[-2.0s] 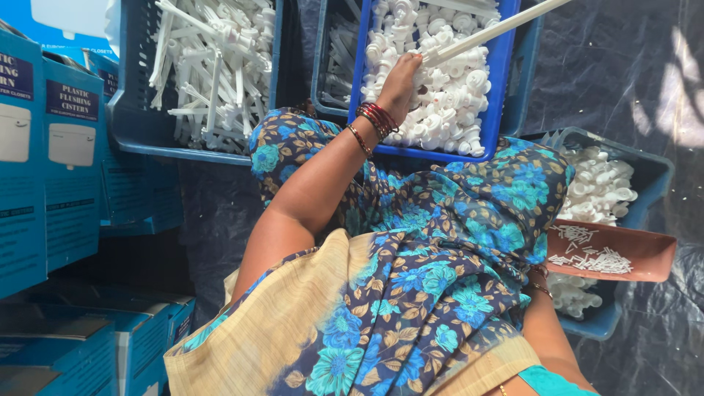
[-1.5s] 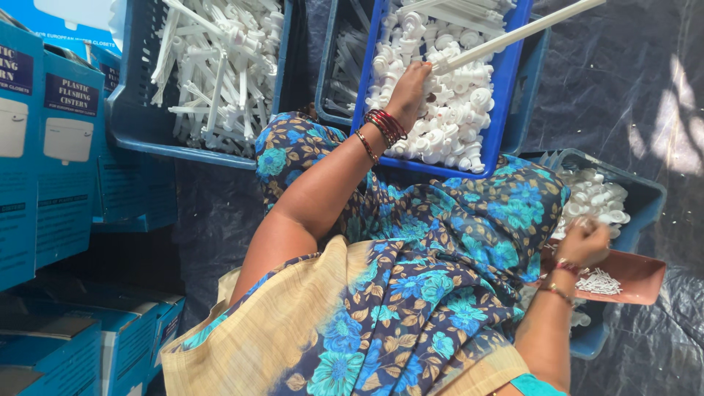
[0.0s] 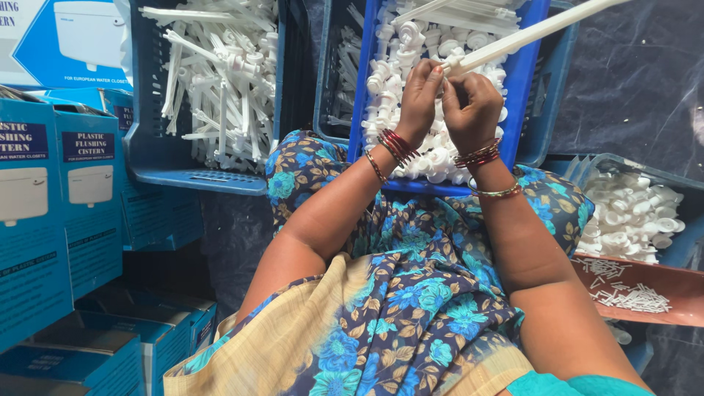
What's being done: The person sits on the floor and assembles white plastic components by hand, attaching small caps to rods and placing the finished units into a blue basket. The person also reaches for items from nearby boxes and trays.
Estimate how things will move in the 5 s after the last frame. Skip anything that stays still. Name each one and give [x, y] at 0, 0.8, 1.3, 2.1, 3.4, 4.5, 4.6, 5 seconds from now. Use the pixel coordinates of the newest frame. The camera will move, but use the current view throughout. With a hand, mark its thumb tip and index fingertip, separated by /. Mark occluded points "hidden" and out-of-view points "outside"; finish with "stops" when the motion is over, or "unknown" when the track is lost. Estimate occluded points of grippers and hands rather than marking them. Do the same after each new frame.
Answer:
white plastic rod with cap: [528, 35] [534, 46] [548, 45] [523, 108] [506, 115] [511, 121] [506, 93] [208, 22]
left hand: [440, 67]/[444, 70] [454, 84]/[455, 65] [452, 84]/[456, 69] [446, 84]/[447, 83] [435, 114]/[435, 86] [438, 114]/[437, 92] [433, 100]/[429, 78] [338, 31]/[277, 18]
right hand: [447, 85]/[452, 85] [459, 89]/[453, 86] [456, 89]/[448, 98] [432, 108]/[457, 76] [441, 115]/[449, 89] [442, 109]/[454, 96] [447, 98]/[460, 79] [467, 79]/[477, 65]

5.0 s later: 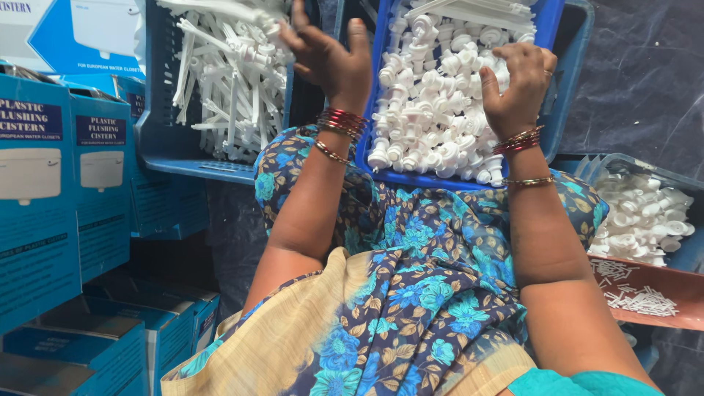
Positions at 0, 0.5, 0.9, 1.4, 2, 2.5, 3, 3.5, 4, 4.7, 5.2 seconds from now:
white plastic rod: hidden hidden hidden [479, 46] [540, 84] [544, 57] [494, 48] [490, 62] [522, 90] stops
small white plastic cap: hidden hidden hidden hidden hidden [439, 72] [427, 49] [441, 68] [454, 72] [458, 71] [460, 71]
left hand: [356, 22]/[296, 6] [396, 32]/[363, 24] [403, 31]/[371, 23] [419, 37]/[406, 31] [451, 83]/[442, 60] [462, 74]/[457, 47] [445, 53]/[438, 38] [460, 72]/[446, 55] [470, 85]/[460, 62] [469, 81]/[467, 61] [470, 82]/[466, 61]
right hand: [485, 75]/[496, 60] [445, 57]/[441, 32] [454, 13]/[451, 5] [458, 63]/[470, 47] [573, 49]/[548, 59] [605, 47]/[570, 58] [513, 50]/[504, 72] [476, 73]/[495, 46] [476, 79]/[483, 62] [473, 82]/[476, 62] [474, 83]/[476, 62]

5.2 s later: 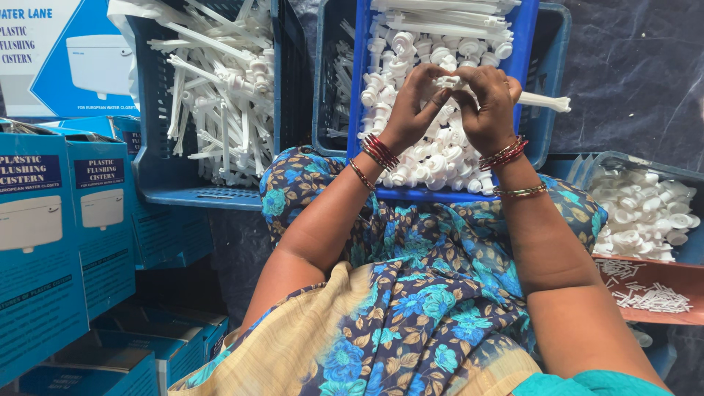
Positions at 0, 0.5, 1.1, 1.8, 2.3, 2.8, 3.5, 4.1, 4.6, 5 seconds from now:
white plastic rod: [504, 93] [499, 96] [512, 101] [506, 101] [513, 102] [522, 90] [516, 100] [495, 75] [471, 151] [443, 167]
small white plastic cap: [439, 84] [441, 84] [445, 90] [443, 88] [442, 94] [447, 86] [436, 94] [406, 130] [404, 208] [397, 240]
left hand: [449, 93]/[444, 73] [451, 93]/[448, 72] [450, 99]/[445, 80] [448, 96]/[444, 76] [447, 101]/[442, 81] [451, 94]/[445, 73] [425, 88]/[431, 87] [401, 105]/[411, 107] [391, 191]/[402, 186] [382, 227]/[394, 224]
right hand: [454, 94]/[453, 75] [454, 95]/[455, 76] [461, 98]/[456, 82] [456, 96]/[453, 80] [457, 99]/[452, 84] [459, 91]/[459, 78] [438, 105]/[449, 81] [574, 263]/[590, 259] [539, 258]/[546, 245] [546, 252]/[553, 244]

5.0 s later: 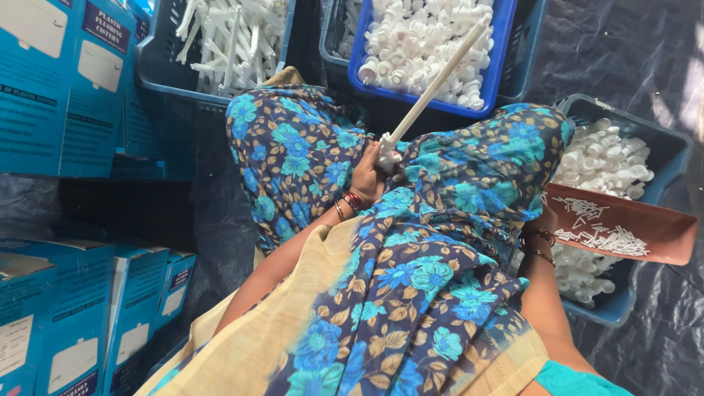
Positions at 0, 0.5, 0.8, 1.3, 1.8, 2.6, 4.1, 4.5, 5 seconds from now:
white plastic rod: [438, 81] [493, 17] outside outside outside outside outside outside outside
small white plastic cap: [387, 157] [393, 82] [417, 16] outside [441, 9] outside outside outside hidden
small white plastic pin: hidden [582, 161] [551, 223] hidden hidden hidden hidden hidden hidden
left hand: [374, 142]/[386, 141] [384, 63]/[393, 69] outside outside outside outside outside outside outside
right hand: [521, 187]/[528, 183] [578, 155]/[582, 144] [540, 247]/[529, 218] outside outside outside outside outside outside

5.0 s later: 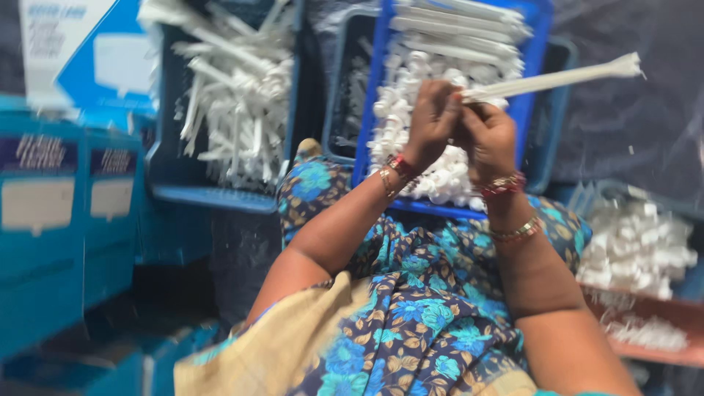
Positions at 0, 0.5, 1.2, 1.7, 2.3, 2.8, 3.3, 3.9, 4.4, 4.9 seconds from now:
white plastic rod: [550, 80] [485, 95] [517, 139] [529, 132] [530, 142] [524, 137] [525, 144] [528, 147] [527, 149] [539, 152]
small white plastic cap: hidden hidden hidden hidden [471, 112] [454, 110] [448, 125] [447, 125] [447, 128] [450, 134]
left hand: [459, 95]/[460, 89] [487, 63]/[483, 51] [503, 72]/[496, 57] [509, 95]/[493, 67] [484, 127]/[476, 90] [462, 129]/[461, 94] [449, 135]/[455, 107] [449, 137]/[454, 109] [450, 141]/[458, 109] [455, 147]/[462, 117]
right hand: [469, 111]/[463, 108] [479, 103]/[495, 80] [476, 103]/[480, 78] [490, 101]/[504, 92] [466, 118]/[482, 109] [466, 122]/[473, 107] [458, 137]/[470, 119] [462, 138]/[471, 123] [465, 140]/[471, 128] [466, 146]/[475, 133]

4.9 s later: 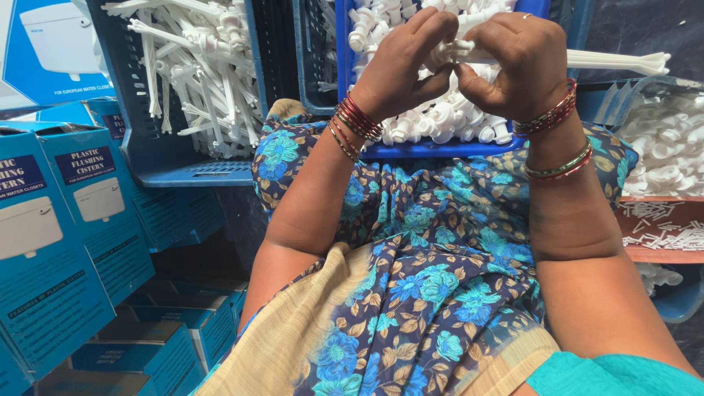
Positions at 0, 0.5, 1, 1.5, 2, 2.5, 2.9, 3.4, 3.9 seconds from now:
white plastic rod: [559, 57] [501, 27] [388, 27] [309, 26] [233, 26] stops
white plastic rod: hidden hidden hidden hidden outside outside outside outside [540, 5]
small white plastic cap: [444, 53] [434, 18] [340, 42] [270, 59] [201, 76] stops
left hand: [450, 71]/[454, 30] [439, 30]/outside unknown
right hand: [464, 67]/[473, 47] [460, 44]/outside outside [486, 28]/[491, 16] outside outside [446, 6]/outside [453, 25]/outside [473, 57]/[478, 32]

